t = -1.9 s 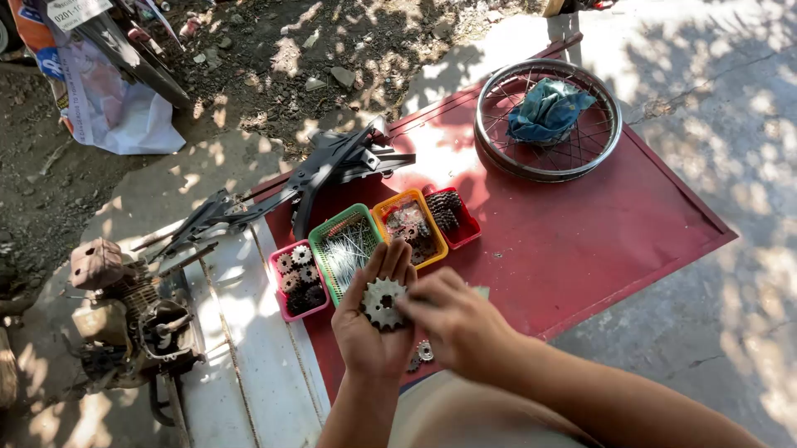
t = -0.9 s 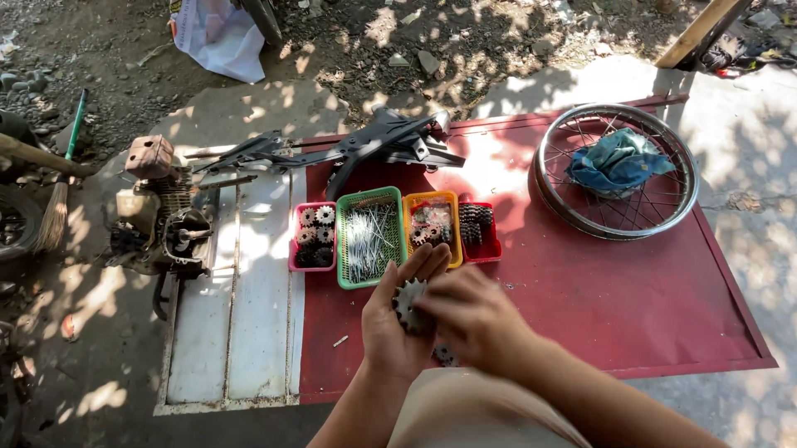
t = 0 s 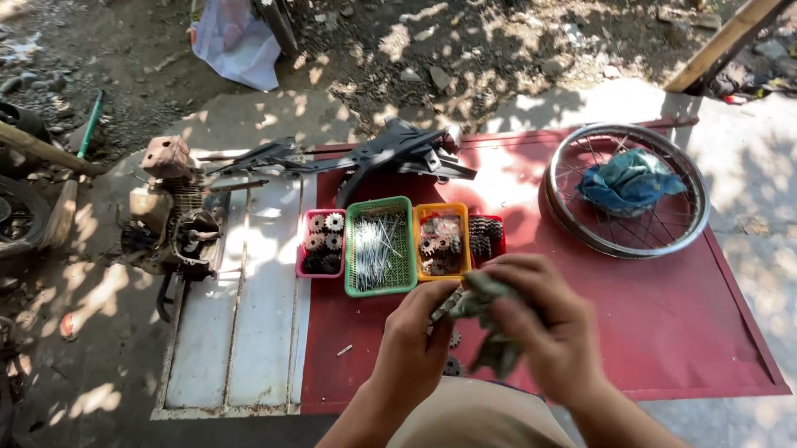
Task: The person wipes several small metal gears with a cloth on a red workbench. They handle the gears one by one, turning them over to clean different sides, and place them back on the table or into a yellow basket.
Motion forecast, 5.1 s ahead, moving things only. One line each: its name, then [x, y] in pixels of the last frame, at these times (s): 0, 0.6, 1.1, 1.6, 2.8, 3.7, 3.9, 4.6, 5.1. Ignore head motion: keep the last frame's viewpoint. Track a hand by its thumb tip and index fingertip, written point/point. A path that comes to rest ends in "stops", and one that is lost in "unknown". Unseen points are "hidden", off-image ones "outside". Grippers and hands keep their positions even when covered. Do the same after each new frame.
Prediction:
small metal gear: [443, 311] [474, 323] [454, 326] [459, 320] [448, 318] [445, 316] [450, 330] stops
gray-green cloth: [493, 324] [499, 326] [484, 343] [491, 335] [483, 340] [494, 337] [475, 345] [480, 333] [483, 348]
left hand: [453, 318]/[460, 285] [469, 340]/[480, 308] [460, 340]/[462, 301] [465, 338]/[467, 300] [453, 323]/[456, 295] [454, 318]/[454, 303] [453, 332]/[461, 306] [453, 344]/[452, 296] [455, 347]/[459, 311]
right hand: [499, 305]/[487, 274] [491, 298]/[480, 289] [472, 329]/[454, 319] [486, 303]/[472, 295] [477, 319]/[465, 309] [489, 307]/[477, 297] [461, 327]/[450, 319] [476, 313]/[473, 305] [476, 323]/[464, 313]

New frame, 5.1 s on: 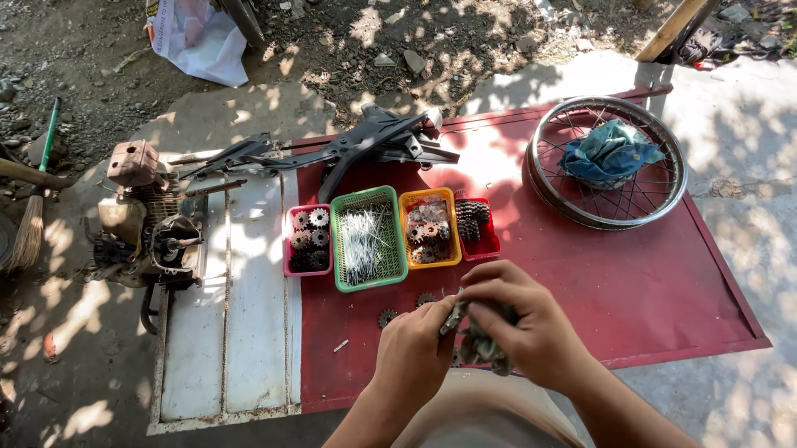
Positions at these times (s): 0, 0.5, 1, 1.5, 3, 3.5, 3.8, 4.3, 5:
small metal gear: [451, 319] [463, 327] [457, 328] [466, 327] [447, 323] [436, 306] [441, 315] [449, 303] [442, 305]
gray-green cloth: [482, 335] [482, 338] [478, 342] [486, 330] [455, 329] [458, 326] [452, 322] [466, 317] [452, 315]
left hand: [453, 334]/[455, 298] [467, 344]/[467, 332] [467, 333]/[453, 332] [471, 346]/[456, 346] [435, 338]/[433, 341] [434, 320]/[435, 293] [430, 331]/[435, 310] [446, 314]/[445, 295] [431, 330]/[439, 296]
right hand: [474, 310]/[461, 301] [465, 296]/[458, 302] [464, 319]/[451, 316] [470, 299]/[462, 294] [454, 318]/[448, 312] [459, 306]/[451, 298] [453, 305]/[442, 298] [462, 282]/[453, 279] [452, 303]/[445, 296]

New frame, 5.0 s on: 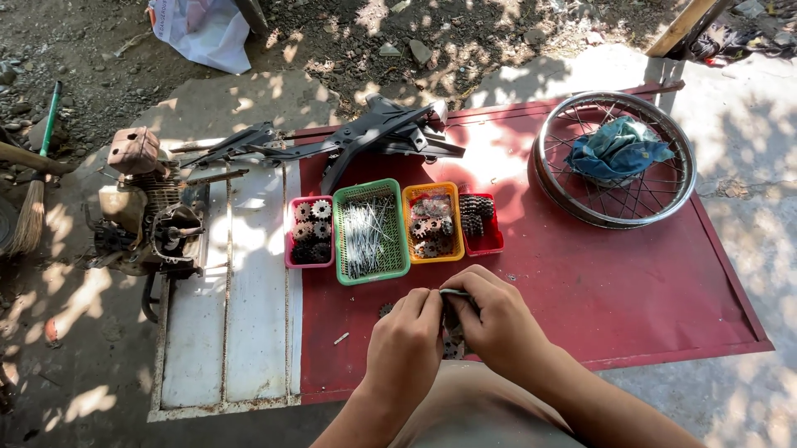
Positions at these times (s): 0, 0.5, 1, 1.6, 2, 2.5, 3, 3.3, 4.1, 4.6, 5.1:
small metal gear: [443, 302] [427, 310] [387, 367] [370, 431] [415, 382] [428, 314] [427, 291] [417, 287] [459, 310] [474, 319] [469, 314]
gray-green cloth: [453, 314] [454, 330] [420, 383] [390, 424] [435, 388] [445, 325] [448, 301] [445, 296] [501, 311] [493, 320] [486, 319]
left hand: [432, 327]/[440, 294] [427, 333]/[433, 298] [401, 395]/[382, 355] [384, 447]/[360, 423] [418, 392]/[410, 379] [429, 329]/[429, 309] [430, 303]/[432, 281] [423, 303]/[429, 278] [467, 318]/[464, 293] [470, 326]/[472, 306] [464, 332]/[463, 323]
right hand: [453, 301]/[446, 293] [449, 300]/[437, 293] [410, 354]/[388, 356] [361, 402]/[347, 408] [415, 369]/[398, 370] [438, 306]/[424, 297] [450, 267]/[439, 264] [445, 270]/[435, 263] [494, 287]/[476, 280] [482, 296]/[473, 289] [475, 303]/[467, 294]

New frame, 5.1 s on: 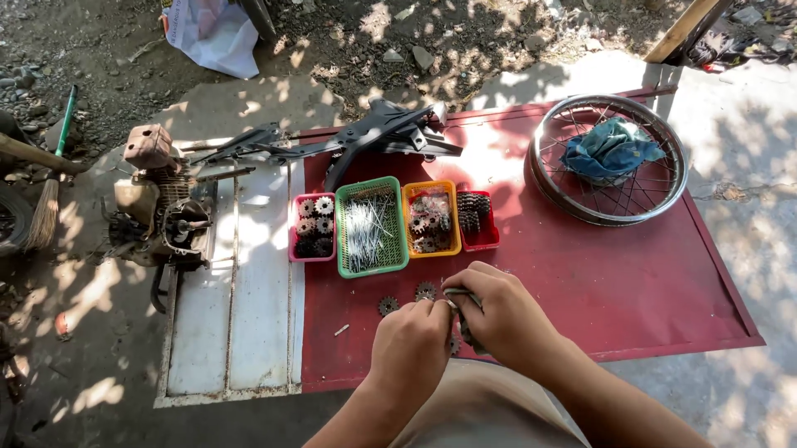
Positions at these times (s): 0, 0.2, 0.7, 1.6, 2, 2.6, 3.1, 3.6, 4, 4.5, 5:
gray-green cloth: [466, 314] [481, 320] [471, 312] [478, 319] [461, 304] [466, 312] [471, 318] [479, 322] [462, 309] [464, 316] [460, 316]
left hand: [446, 328]/[445, 319] [446, 322]/[439, 322] [450, 325]/[447, 315] [452, 317]/[440, 319] [441, 319]/[439, 311] [439, 316]/[443, 297] [446, 309]/[445, 302] [449, 306]/[443, 299] [440, 308]/[441, 297] [446, 313]/[450, 289] [439, 310]/[441, 299]

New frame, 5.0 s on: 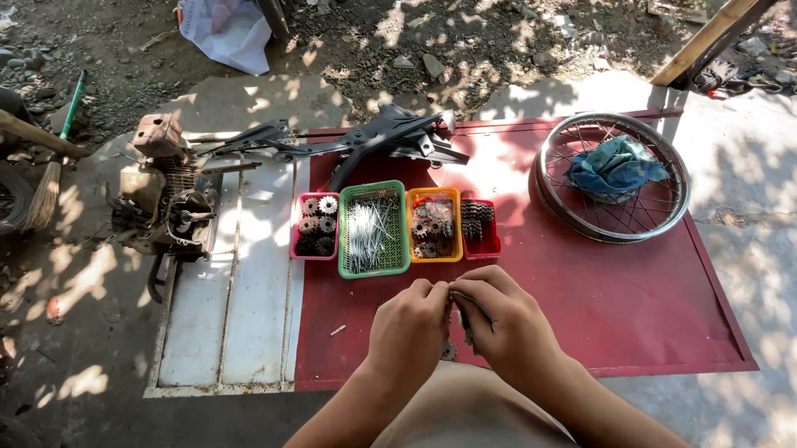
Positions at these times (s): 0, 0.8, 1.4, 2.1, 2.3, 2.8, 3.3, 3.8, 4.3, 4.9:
small metal gear: [450, 300] [463, 285] [427, 283] [428, 301] [421, 304] [434, 298] [445, 311] [442, 314] [441, 322] [451, 321]
gray-green cloth: [464, 314] [486, 298] [441, 290] [454, 318] [446, 324] [454, 306] [452, 318] [453, 327] [461, 324] [466, 330]
left hand: [442, 308]/[445, 297] [457, 300]/[465, 270] [428, 292]/[434, 267] [427, 321]/[441, 286] [423, 320]/[435, 285] [429, 315]/[441, 280] [437, 327]/[445, 304] [440, 320]/[440, 308] [437, 333]/[432, 326] [448, 327]/[436, 327]
right hand: [461, 304]/[452, 288] [477, 281]/[470, 277] [436, 280]/[430, 264] [458, 289]/[445, 285] [455, 311]/[431, 291] [451, 289]/[443, 273] [454, 312]/[442, 293] [454, 317]/[441, 297] [455, 300]/[453, 295] [461, 306]/[456, 300]

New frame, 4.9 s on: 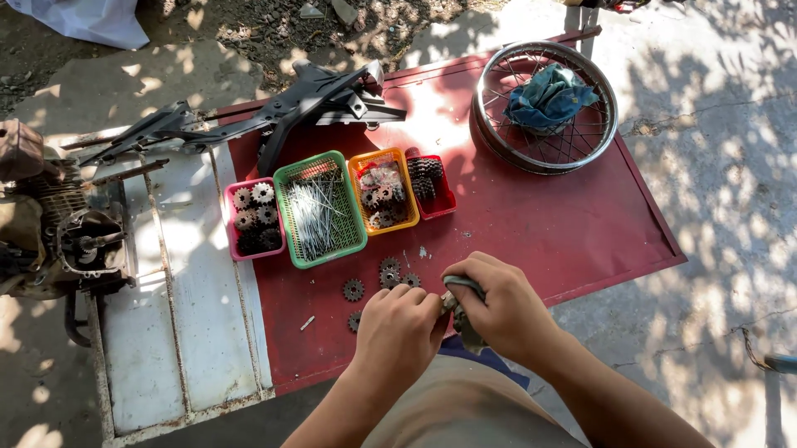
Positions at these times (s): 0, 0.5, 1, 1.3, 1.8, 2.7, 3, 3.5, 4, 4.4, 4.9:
small metal gear: [446, 305] [451, 313] [437, 304] [443, 307] [441, 306] [441, 303] [431, 297] [437, 302] [432, 300] [433, 284] [469, 281]
gray-green cloth: [466, 312] [458, 318] [473, 322] [461, 324] [460, 329] [460, 319] [460, 310] [459, 318] [455, 328] [462, 297] [491, 301]
left hand: [445, 312]/[433, 315] [445, 325]/[436, 323] [439, 317]/[444, 297] [434, 319]/[436, 307] [432, 317]/[431, 314] [437, 312]/[439, 283] [432, 304]/[434, 284] [434, 305]/[433, 288] [430, 302]/[430, 293] [438, 290]/[437, 256] [467, 289]/[467, 263]
right hand: [456, 288]/[448, 283] [460, 309]/[450, 299] [462, 301]/[452, 286] [454, 302]/[445, 293] [453, 312]/[442, 298] [452, 289]/[446, 287] [454, 273]/[445, 273] [444, 287]/[439, 287] [444, 301]/[432, 286] [463, 266]/[454, 264] [482, 274]/[470, 267]

